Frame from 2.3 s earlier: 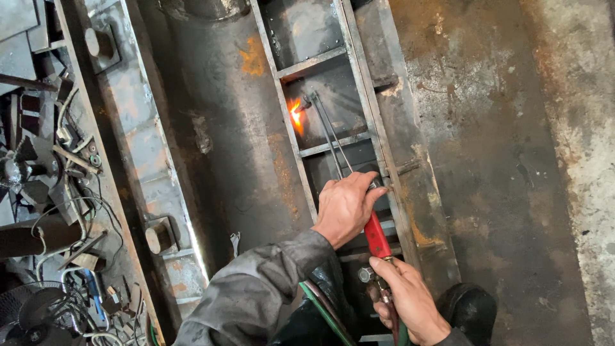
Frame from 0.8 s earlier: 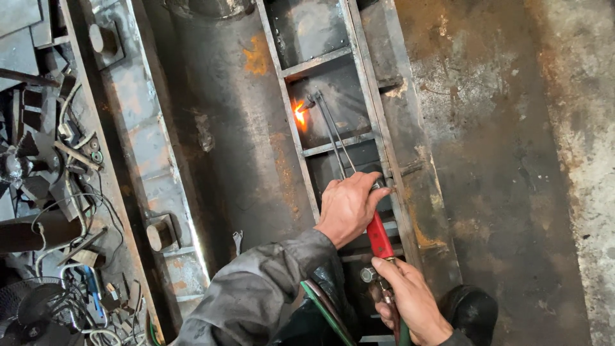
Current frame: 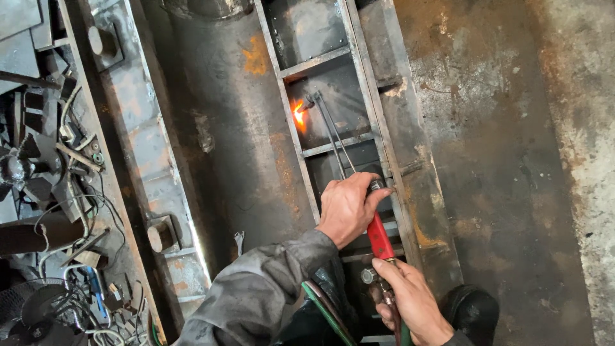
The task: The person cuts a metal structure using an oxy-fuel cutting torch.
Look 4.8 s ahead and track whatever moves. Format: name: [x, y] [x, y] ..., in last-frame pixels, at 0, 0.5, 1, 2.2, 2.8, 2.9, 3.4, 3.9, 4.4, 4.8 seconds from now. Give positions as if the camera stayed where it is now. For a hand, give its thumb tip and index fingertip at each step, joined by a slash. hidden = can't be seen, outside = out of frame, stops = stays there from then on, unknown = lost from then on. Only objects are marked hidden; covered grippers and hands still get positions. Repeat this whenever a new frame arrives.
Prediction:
left hand: [388, 192]/[376, 180] [388, 193]/[375, 180] [387, 192]/[377, 179] [382, 291]/[372, 265] [378, 292]/[370, 271] stops

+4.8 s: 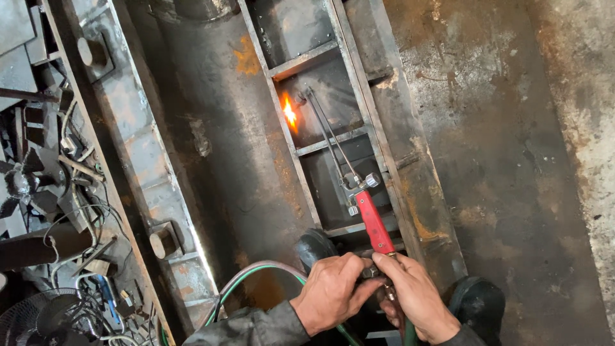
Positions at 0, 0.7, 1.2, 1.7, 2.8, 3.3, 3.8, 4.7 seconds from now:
left hand: [379, 286]/[368, 266] [381, 288]/[367, 265] [377, 288]/[368, 266] [377, 287]/[367, 264] [352, 209]/[362, 218] stops

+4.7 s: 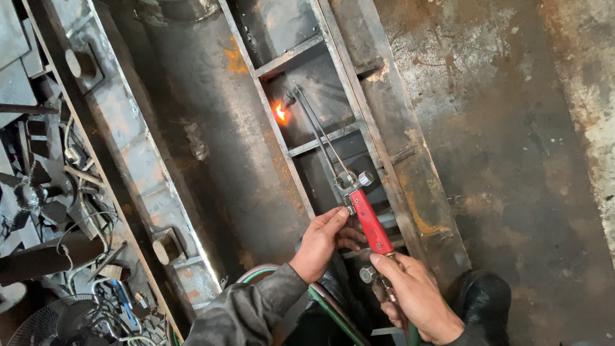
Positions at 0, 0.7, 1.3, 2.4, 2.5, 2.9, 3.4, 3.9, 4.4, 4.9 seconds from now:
oxy-fuel cutting torch with red handle: [362, 206] [363, 205] [363, 205] [370, 215] stops
left hand: [344, 210]/[361, 215] [343, 210]/[360, 217] [348, 210]/[356, 218] [378, 191]/[363, 166] [377, 188]/[367, 166] stops

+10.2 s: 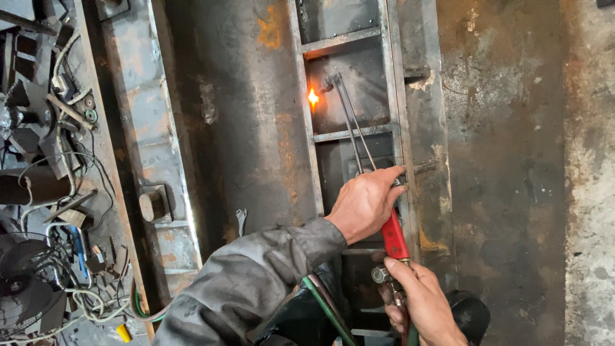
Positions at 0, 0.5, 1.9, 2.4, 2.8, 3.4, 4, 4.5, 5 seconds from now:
right hand: [389, 257]/[378, 263] [388, 257]/[385, 278] [387, 256]/[384, 278] [388, 257]/[376, 264] [388, 256]/[377, 263] [387, 256]/[375, 262] [388, 256]/[376, 264] [387, 256]/[373, 261] [387, 258]/[379, 272]

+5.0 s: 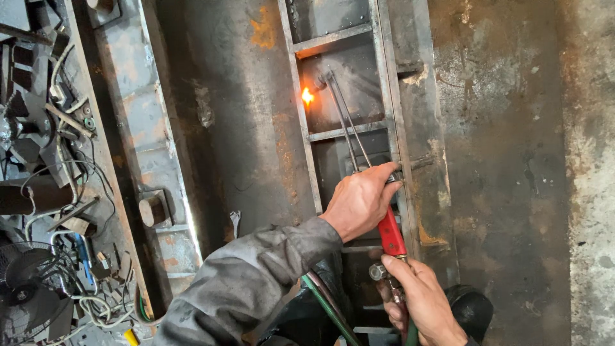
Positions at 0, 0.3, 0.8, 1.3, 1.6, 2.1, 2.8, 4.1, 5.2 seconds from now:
right hand: [387, 256]/[379, 271] [386, 254]/[373, 259] stops

